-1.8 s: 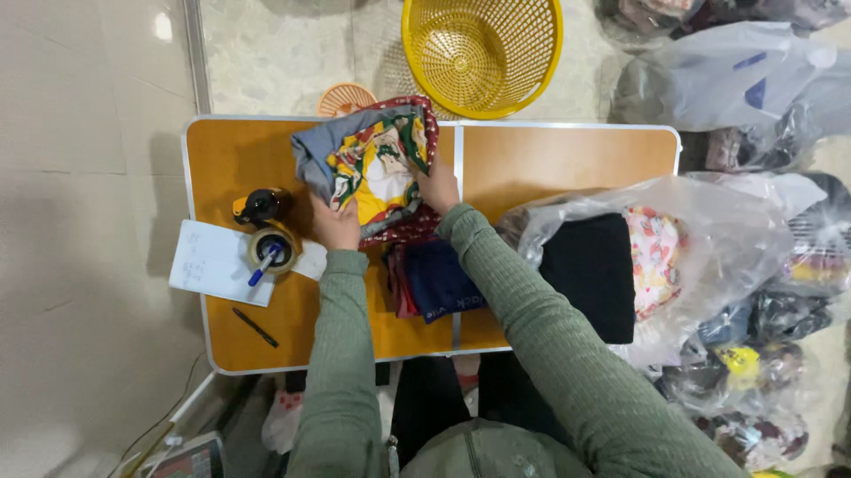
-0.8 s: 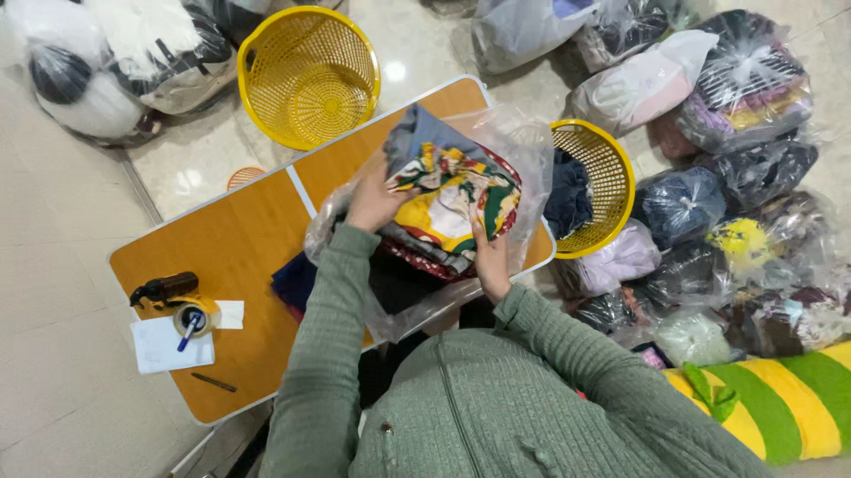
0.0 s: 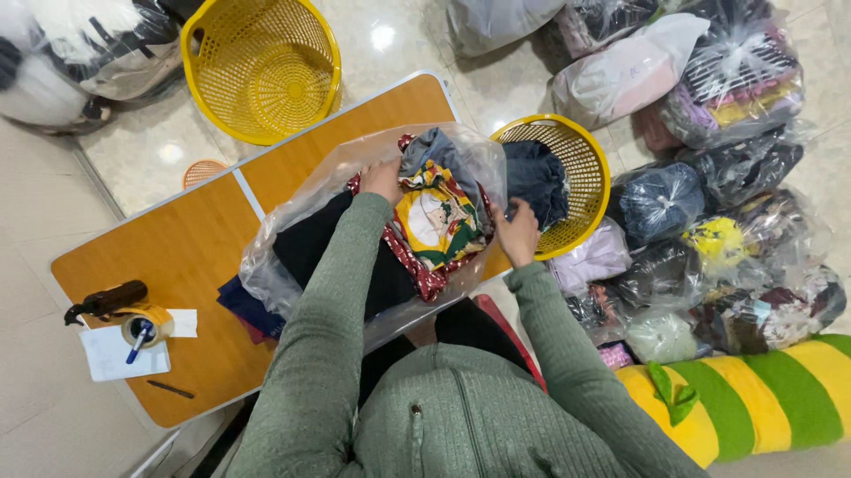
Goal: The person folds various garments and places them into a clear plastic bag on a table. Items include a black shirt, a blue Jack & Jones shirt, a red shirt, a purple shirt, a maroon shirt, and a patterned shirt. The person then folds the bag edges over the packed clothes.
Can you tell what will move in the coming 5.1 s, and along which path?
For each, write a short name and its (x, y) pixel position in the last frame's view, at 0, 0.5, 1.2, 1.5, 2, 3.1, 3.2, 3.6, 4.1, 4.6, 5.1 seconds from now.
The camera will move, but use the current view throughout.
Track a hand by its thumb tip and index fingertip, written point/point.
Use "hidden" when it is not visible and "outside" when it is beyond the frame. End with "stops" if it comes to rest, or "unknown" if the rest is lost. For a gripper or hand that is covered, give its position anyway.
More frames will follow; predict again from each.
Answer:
folded clothes bundle with yellow patterned shirt: (435, 216) (438, 217) (448, 206) (449, 199) (443, 205) (463, 195) stops
clear plastic bag: (379, 239) (379, 235) (368, 232) (358, 228) (354, 246) (416, 225) stops
left hand: (396, 187)/(399, 161) (439, 202)/(426, 155) (449, 196)/(444, 161) (446, 194)/(441, 159) (419, 224)/(409, 200) (411, 266)/(388, 227) (412, 266)/(389, 227) (413, 272)/(392, 234) (430, 306)/(414, 274) (422, 294)/(399, 263) (411, 291)/(375, 261)
right hand: (497, 209)/(514, 207) (511, 204)/(511, 206) (454, 144)/(482, 117) (450, 128)/(455, 128) (462, 195)/(454, 176) (408, 223)/(383, 188) (403, 216)/(387, 183) (425, 245)/(408, 215) (445, 268)/(426, 247) (439, 253)/(426, 240) (403, 271)/(391, 238)

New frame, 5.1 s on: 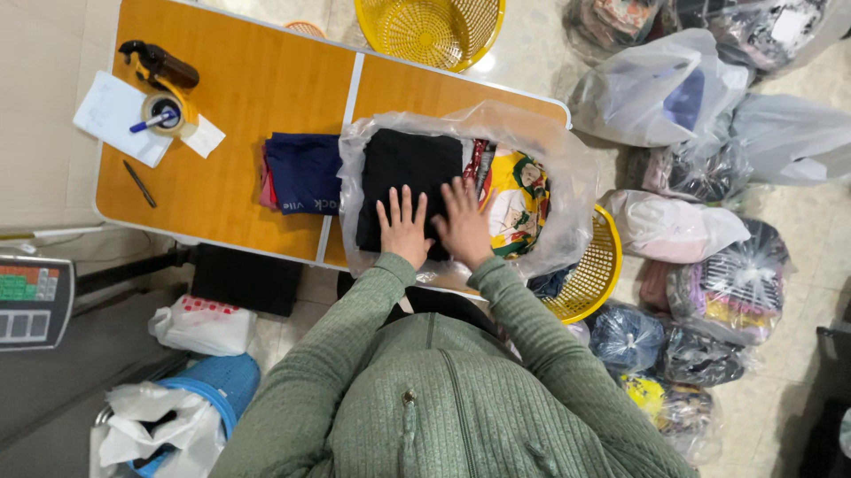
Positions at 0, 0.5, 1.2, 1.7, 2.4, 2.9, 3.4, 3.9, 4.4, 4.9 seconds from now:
navy garment with Jack lettering: (304, 173) (304, 173) (304, 173) (304, 173) (286, 167) (271, 188) (270, 213) (260, 208) (262, 207) (232, 207)
red strappy top: hidden hidden hidden hidden hidden (295, 164) (284, 180) (274, 177) stops
folded clothes stack with maroon shirt: (267, 185) (267, 185) (267, 185) (267, 185) (229, 152) (288, 159) (274, 169) (257, 160) (262, 130) (262, 130)
left hand: (430, 242)/(422, 196) (422, 249)/(418, 198) (364, 230)/(362, 195) (290, 213)/(272, 182) (282, 159)/(278, 120) (260, 171)/(247, 156) (248, 196)/(227, 182) (242, 194)/(218, 175) (249, 186)/(256, 176) (217, 207)/(224, 185)
right hand: (437, 221)/(448, 188) (422, 235)/(433, 190) (413, 237)/(423, 195) (347, 222)/(365, 188) (221, 235)/(213, 211) (276, 229)/(300, 226) (290, 213)/(314, 217) (281, 212)/(311, 205) (284, 209)/(294, 194) (254, 200)/(259, 187)

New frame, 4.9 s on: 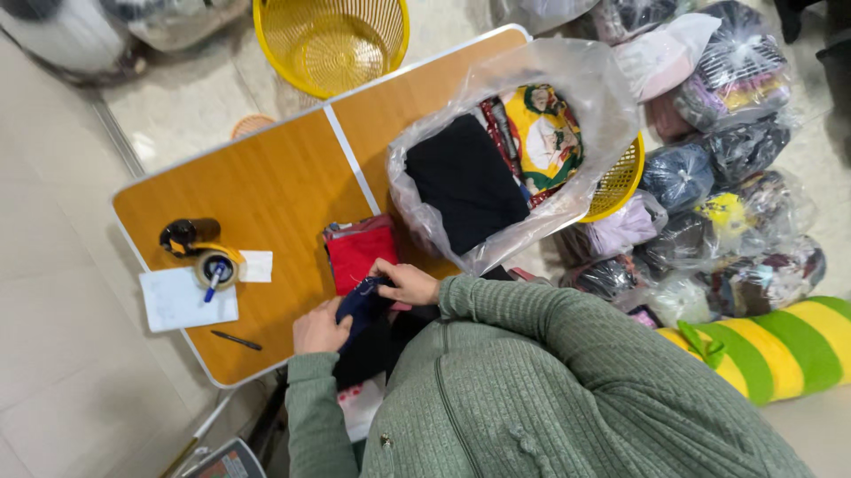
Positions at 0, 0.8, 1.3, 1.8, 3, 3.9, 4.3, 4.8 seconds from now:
navy garment with Jack lettering: (362, 309) (454, 187) (426, 173) (435, 172) (319, 270) (351, 246) stops
red strappy top: (362, 256) (369, 223) (373, 204) (446, 224) (402, 213) (346, 222) (316, 211) (442, 95)
left hand: (351, 318)/(342, 294) (424, 198)/(421, 188) (413, 182)/(406, 182) (425, 176)/(409, 176) (306, 268)/(285, 267) (341, 232)/(323, 224) (318, 177)/(300, 159) (461, 177)/(474, 146)
right hand: (379, 291)/(374, 277) (457, 143)/(440, 117) (467, 172)/(474, 160) (466, 179)/(467, 179) (416, 198)/(431, 177) (373, 206)/(376, 192) (334, 188)/(305, 154) (503, 149)/(501, 134)

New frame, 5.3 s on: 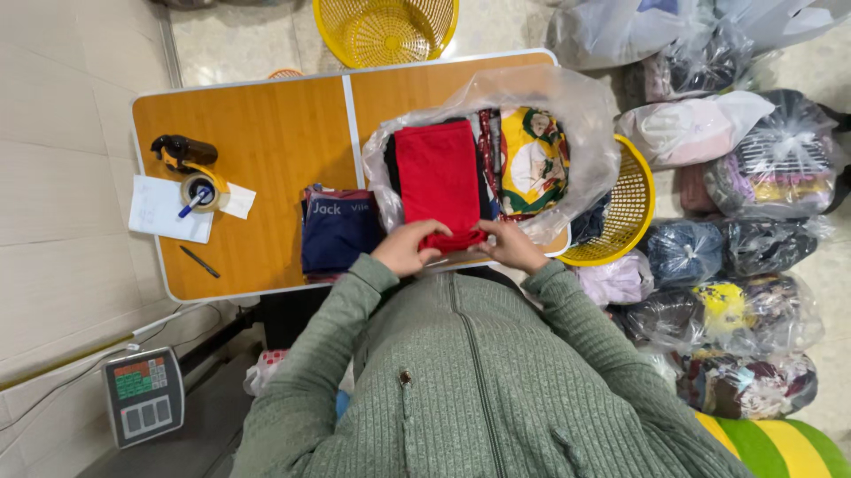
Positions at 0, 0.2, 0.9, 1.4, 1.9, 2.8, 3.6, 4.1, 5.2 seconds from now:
folded clothes bundle with yellow patterned shirt: (529, 161) (529, 161) (529, 161) (526, 154) (514, 150) (541, 151) (501, 164) (493, 174) (496, 173)
clear plastic bag: (489, 165) (489, 165) (489, 165) (489, 165) (489, 165) (489, 165) (489, 165) (489, 165) (457, 182)
red strappy top: (439, 182) (439, 175) (442, 156) (428, 172) (414, 169) (493, 157) (467, 200) (467, 200) hidden
left hand: (437, 255)/(444, 233) (424, 191)/(436, 169) (448, 214)/(451, 167) (418, 185)/(422, 180) (401, 188)/(406, 181) (516, 220)/(517, 183) (472, 138)/(466, 133) (471, 180)/(472, 138) (486, 235)/(488, 222)
right hand: (474, 249)/(473, 234) (470, 195)/(473, 179) (469, 198)/(465, 191) (492, 177)/(518, 154) (524, 166)/(520, 140) (541, 170)/(558, 112) (498, 220)/(481, 179) (466, 234)/(467, 205) (562, 165)/(590, 149)

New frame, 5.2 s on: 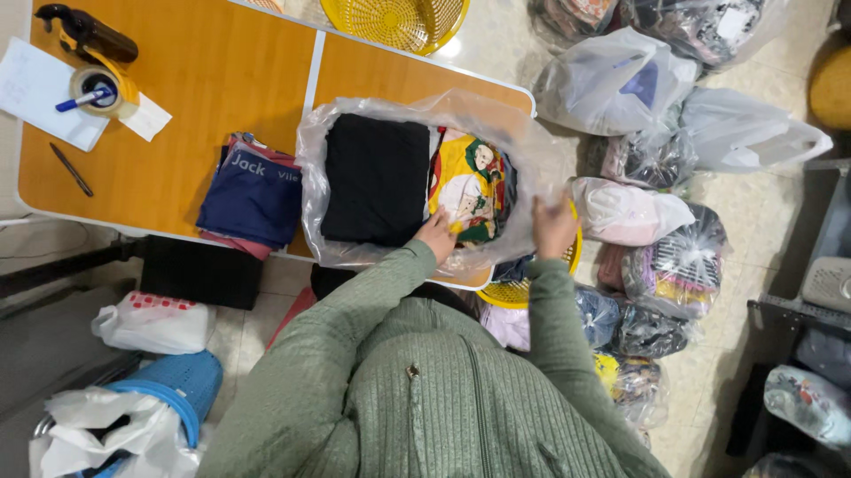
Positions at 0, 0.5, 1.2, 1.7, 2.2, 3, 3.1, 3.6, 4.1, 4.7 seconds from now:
clear plastic bag: (432, 183) (434, 179) (439, 172) (439, 173) (422, 162) stops
navy garment with Jack lettering: (253, 197) (253, 197) (253, 197) (253, 197) (253, 197) (203, 218) (208, 221) (227, 228) (171, 210) (277, 186)
left hand: (447, 242)/(450, 231) (343, 171)/(286, 149) (320, 152)/(290, 124) (346, 84)/(338, 88) (358, 167)/(356, 145) (190, 242)/(169, 231) (181, 241)/(145, 229) (179, 249)/(156, 241) (135, 235)/(127, 233) (225, 159)/(200, 131)
right hand: (537, 196)/(564, 189) (538, 187)/(581, 172) (571, 176)/(598, 159) (552, 120)/(554, 131) (478, 144)/(494, 120) (211, 251)/(194, 233) (211, 234)/(202, 218) (196, 183)/(189, 179) (149, 181)/(139, 167) (326, 190)/(330, 174)

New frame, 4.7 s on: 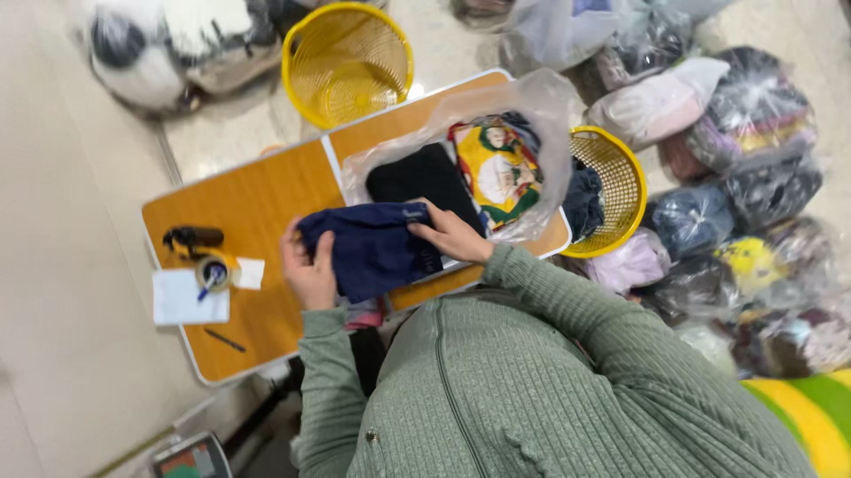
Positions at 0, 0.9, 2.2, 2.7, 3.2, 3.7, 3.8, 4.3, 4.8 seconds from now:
navy garment with Jack lettering: (368, 247) (501, 157) (513, 185) stops
light purple garment: (362, 312) (362, 312) (362, 312) (362, 312) (362, 312) (339, 272) (339, 270) (334, 280) (332, 253)
left hand: (328, 236)/(302, 221) (506, 201)/(505, 183) (465, 224)/(462, 202) (343, 309)/(318, 290) (327, 314)/(314, 298) (326, 313)/(311, 298) (324, 313)/(309, 297) (307, 318)/(286, 304) (302, 283)/(285, 261)
right hand: (415, 229)/(413, 215) (530, 177)/(521, 181) (473, 209)/(481, 172) (351, 306)/(324, 280) (336, 300)/(329, 273) (331, 256)/(343, 247) (333, 254)/(345, 245) (304, 288)/(308, 278) (308, 240)/(294, 220)

